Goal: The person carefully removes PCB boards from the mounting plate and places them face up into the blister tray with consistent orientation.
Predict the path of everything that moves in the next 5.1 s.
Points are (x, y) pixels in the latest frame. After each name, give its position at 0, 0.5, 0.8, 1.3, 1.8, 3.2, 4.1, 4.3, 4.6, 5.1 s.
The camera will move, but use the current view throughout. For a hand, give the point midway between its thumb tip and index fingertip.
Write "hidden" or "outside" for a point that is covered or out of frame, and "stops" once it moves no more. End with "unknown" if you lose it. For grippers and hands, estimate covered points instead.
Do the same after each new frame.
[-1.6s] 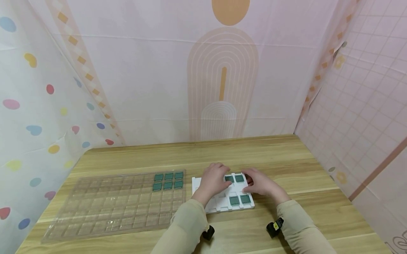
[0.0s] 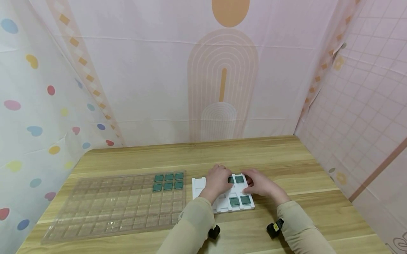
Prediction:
left hand: (221, 180) (221, 181) (221, 180) (221, 181) (221, 181) (227, 177) (228, 175) (228, 175) (226, 175) (222, 177)

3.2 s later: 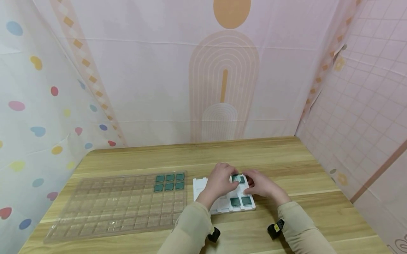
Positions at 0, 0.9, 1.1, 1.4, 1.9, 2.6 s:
green square PCB board: (236, 179) (237, 176) (237, 176) (235, 176) (231, 177) (222, 181)
left hand: (228, 178) (229, 176) (229, 175) (227, 175) (223, 177) (215, 180)

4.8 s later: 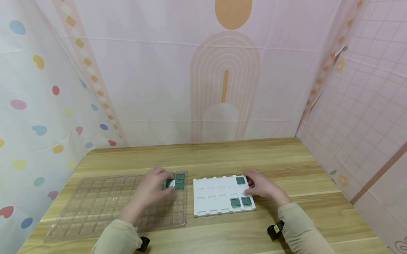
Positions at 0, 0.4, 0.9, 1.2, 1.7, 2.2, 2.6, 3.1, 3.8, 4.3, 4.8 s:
green square PCB board: hidden (163, 186) (159, 190) (158, 193) (157, 194) (156, 195) (156, 195) (157, 196) (156, 198) hidden hidden

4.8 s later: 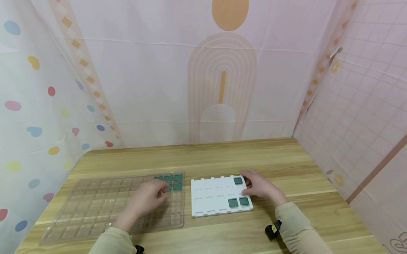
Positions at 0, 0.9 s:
left hand: (160, 191) (179, 191)

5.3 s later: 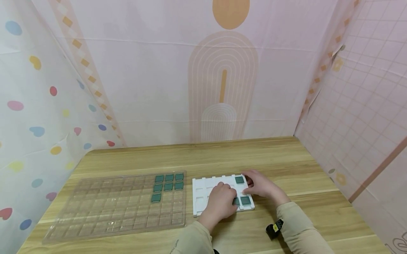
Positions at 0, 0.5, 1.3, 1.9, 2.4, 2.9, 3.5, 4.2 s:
green square PCB board: (236, 202) (235, 201) (238, 200) (239, 200) (235, 199) (231, 197) (221, 197) (209, 197)
left hand: (224, 202) (224, 202) (229, 200) (231, 200) (227, 198) (222, 196) (212, 196) (202, 196)

